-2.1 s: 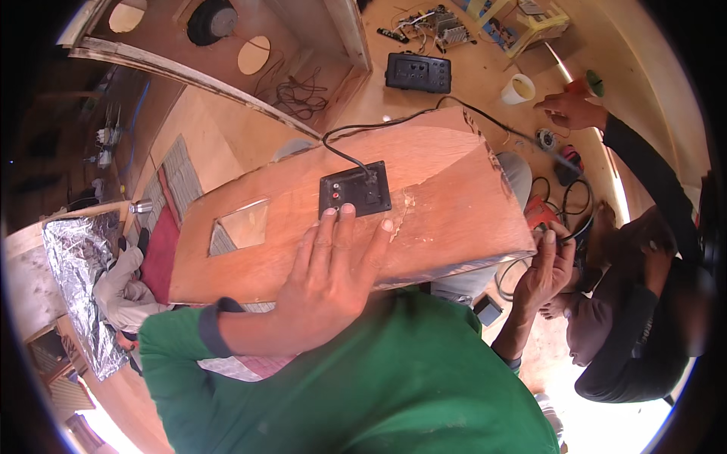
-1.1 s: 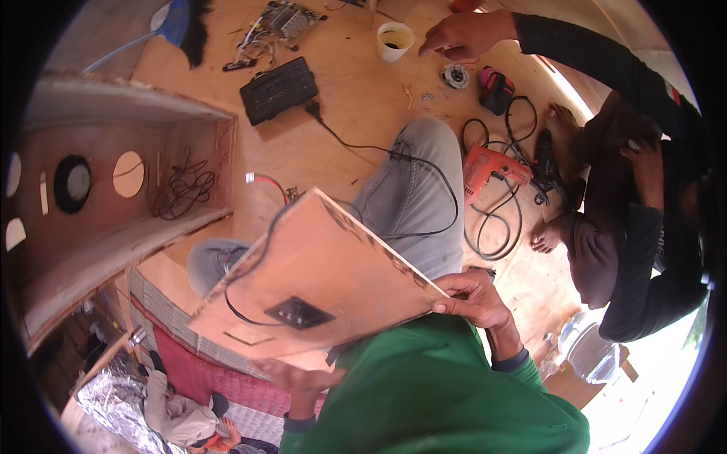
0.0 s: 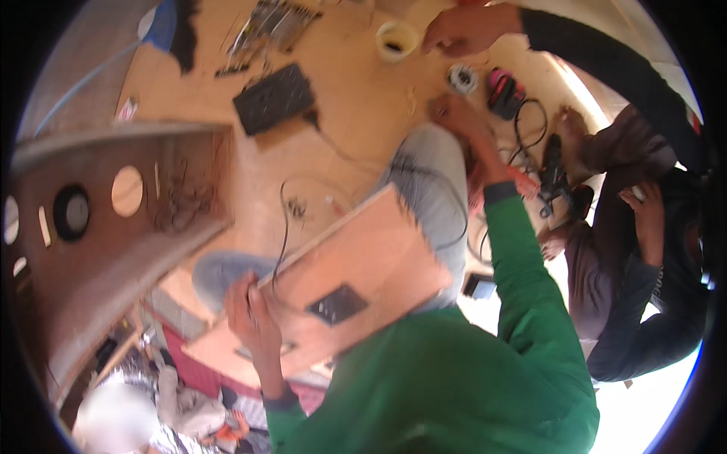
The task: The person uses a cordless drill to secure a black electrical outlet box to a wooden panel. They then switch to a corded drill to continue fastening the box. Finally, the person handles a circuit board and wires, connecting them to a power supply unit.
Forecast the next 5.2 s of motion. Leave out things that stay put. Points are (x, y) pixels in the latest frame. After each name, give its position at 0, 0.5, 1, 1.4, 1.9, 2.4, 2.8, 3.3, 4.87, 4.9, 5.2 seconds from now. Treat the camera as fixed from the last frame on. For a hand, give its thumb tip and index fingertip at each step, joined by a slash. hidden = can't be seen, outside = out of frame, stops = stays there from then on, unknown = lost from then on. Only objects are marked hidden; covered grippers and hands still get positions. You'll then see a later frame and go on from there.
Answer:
black cordless drill: (554, 173) (554, 173) (554, 173) (554, 173) (554, 152) (563, 155) (562, 168) (546, 218) (403, 367) (407, 371) (425, 357)
small metal screw: hidden hidden (366, 340) (359, 331) (353, 322) (346, 312) (337, 311) (350, 308) (356, 286) (351, 291) (333, 297)
left hand: (253, 288)/(252, 276) (339, 320)/(338, 302) (355, 336)/(361, 333) (351, 326)/(354, 319) (342, 314)/(349, 309) (330, 311)/(344, 307) (323, 310)/(332, 305) (338, 310)/(347, 305) (350, 311)/(370, 307) (344, 313)/(362, 306) (314, 292)/(326, 284)
right hand: (433, 111)/(433, 107) (369, 307)/(364, 297) (397, 345)/(405, 330) (515, 168)/(526, 145) (544, 154)/(556, 144) (546, 168)/(562, 150) (546, 181)/(560, 152) (527, 232)/(544, 194) (407, 355)/(415, 334) (408, 361)/(415, 341) (412, 365)/(417, 349)

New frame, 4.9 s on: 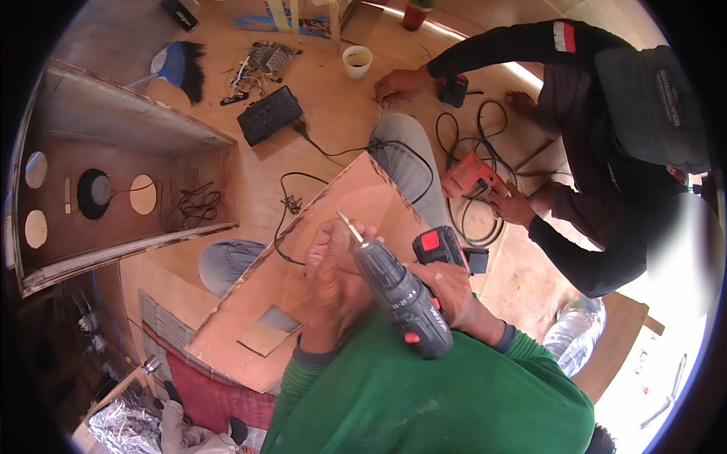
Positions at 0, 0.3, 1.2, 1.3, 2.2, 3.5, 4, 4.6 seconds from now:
wooden panel with black outlet box: (301, 272) (301, 272) (301, 272) (301, 272) (316, 275) (327, 283) stops
small metal screw: (338, 213) (324, 224) (333, 225) (335, 223) (362, 234) (354, 244) stops
left hand: (334, 235)/(350, 229) (307, 219)/(318, 213) (322, 221)/(333, 222) (324, 222)/(337, 219) (329, 237)/(304, 194) (340, 249)/(318, 214) stops
right hand: (407, 298)/(406, 263) (414, 312)/(414, 289) (421, 298)/(414, 260) (421, 296)/(415, 258) (440, 311)/(434, 275) (426, 322)/(427, 290) (422, 325)/(423, 293) (419, 323)/(419, 287)

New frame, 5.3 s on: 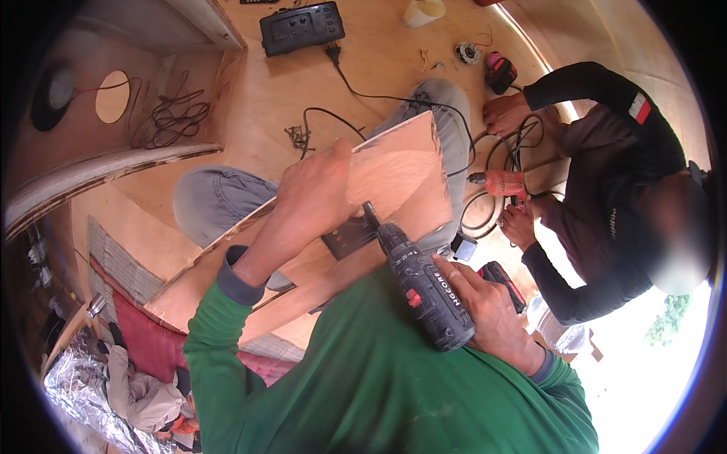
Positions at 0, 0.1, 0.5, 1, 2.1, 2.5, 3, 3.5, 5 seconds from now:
left hand: (353, 210)/(339, 159) (353, 211)/(340, 158) (356, 208)/(345, 155) (357, 208)/(346, 164) (353, 210)/(343, 169) stops
right hand: (436, 310)/(440, 252) (436, 313)/(439, 254) (434, 315)/(444, 288) (436, 315)/(445, 288) (442, 308)/(445, 285) (442, 309)/(446, 285) stops

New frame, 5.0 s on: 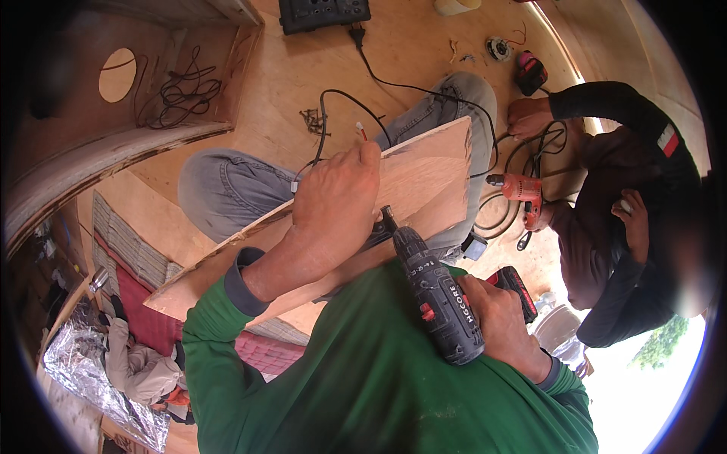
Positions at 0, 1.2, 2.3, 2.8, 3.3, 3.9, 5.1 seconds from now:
wooden panel with black outlet box: (326, 235) (325, 224) (331, 214) stops
black cordless drill: (438, 295) (452, 292) (528, 207) (529, 204) (531, 212) (522, 213) (517, 237)
left hand: (370, 208)/(362, 170) (371, 202)/(364, 155) (445, 63)/(440, 58) (455, 57)/(451, 55) (454, 59)/(450, 54) (442, 55)/(439, 53) (461, 131)/(461, 119)
right hand: (449, 312)/(456, 288) (467, 312)/(472, 264) (505, 222)/(514, 215) (506, 215)/(514, 210) (501, 226)/(505, 226) (493, 233)/(498, 229) (482, 260)/(493, 242)

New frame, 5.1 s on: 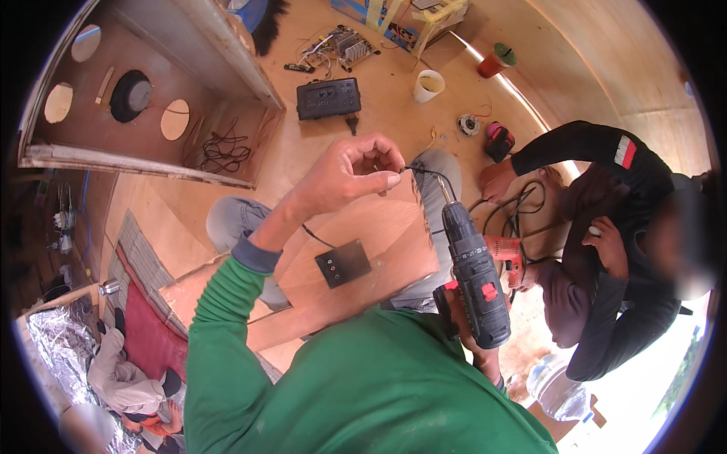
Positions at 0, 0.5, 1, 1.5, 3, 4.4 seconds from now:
black cordless drill: (475, 275) (432, 304) (461, 276) (474, 272) (482, 272) (428, 332)
small metal screw: (403, 169) (353, 214) (416, 148) hidden hidden (352, 270)
left hand: (396, 179)/(398, 172) (348, 221)/(356, 213) (415, 148)/(415, 144) (428, 138)/(430, 140) (437, 139)/(435, 138) (335, 265)/(348, 263)
right hand: (443, 298)/(453, 281) (426, 327)/(425, 306) (436, 302)/(441, 285) (450, 289)/(457, 283) (455, 288)/(457, 292) (422, 349)/(420, 329)

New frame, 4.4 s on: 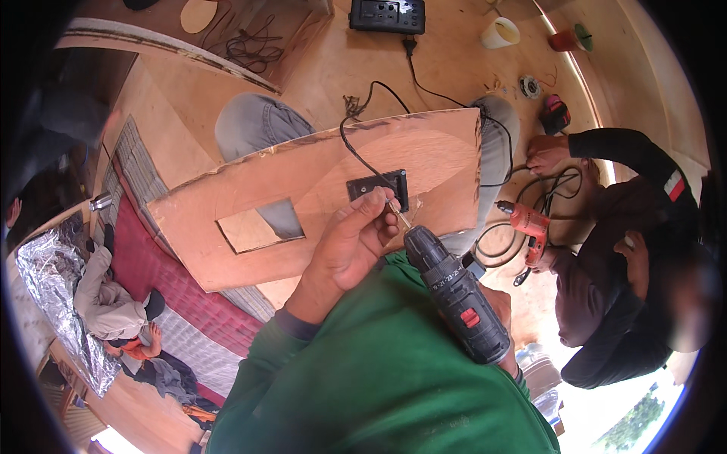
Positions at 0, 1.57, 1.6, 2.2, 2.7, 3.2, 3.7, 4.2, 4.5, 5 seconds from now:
wooden panel with black outlet box: (324, 199) (324, 199) (324, 199) (334, 201) (343, 198) (338, 202) (335, 204) stops
black cordless drill: (457, 295) (416, 305) stops
small metal screw: (391, 204) (369, 227) (367, 223) (370, 221) (382, 212) (384, 215) (384, 216) stops
left hand: (373, 194)/(387, 195) (363, 235)/(376, 231) (363, 235)/(377, 233) (352, 136)/(321, 136) (371, 122)/(345, 119) (373, 124)/(343, 117) (369, 128)/(341, 119) (365, 130)/(338, 121) (365, 131)/(335, 123) (363, 131)/(334, 125)
right hand: (446, 312)/(449, 290) (425, 318)/(430, 287) (425, 317)/(430, 286) (423, 318)/(429, 288) (424, 316)/(434, 290) (414, 318)/(430, 297) (411, 317)/(428, 297) (411, 311)/(427, 293) unknown

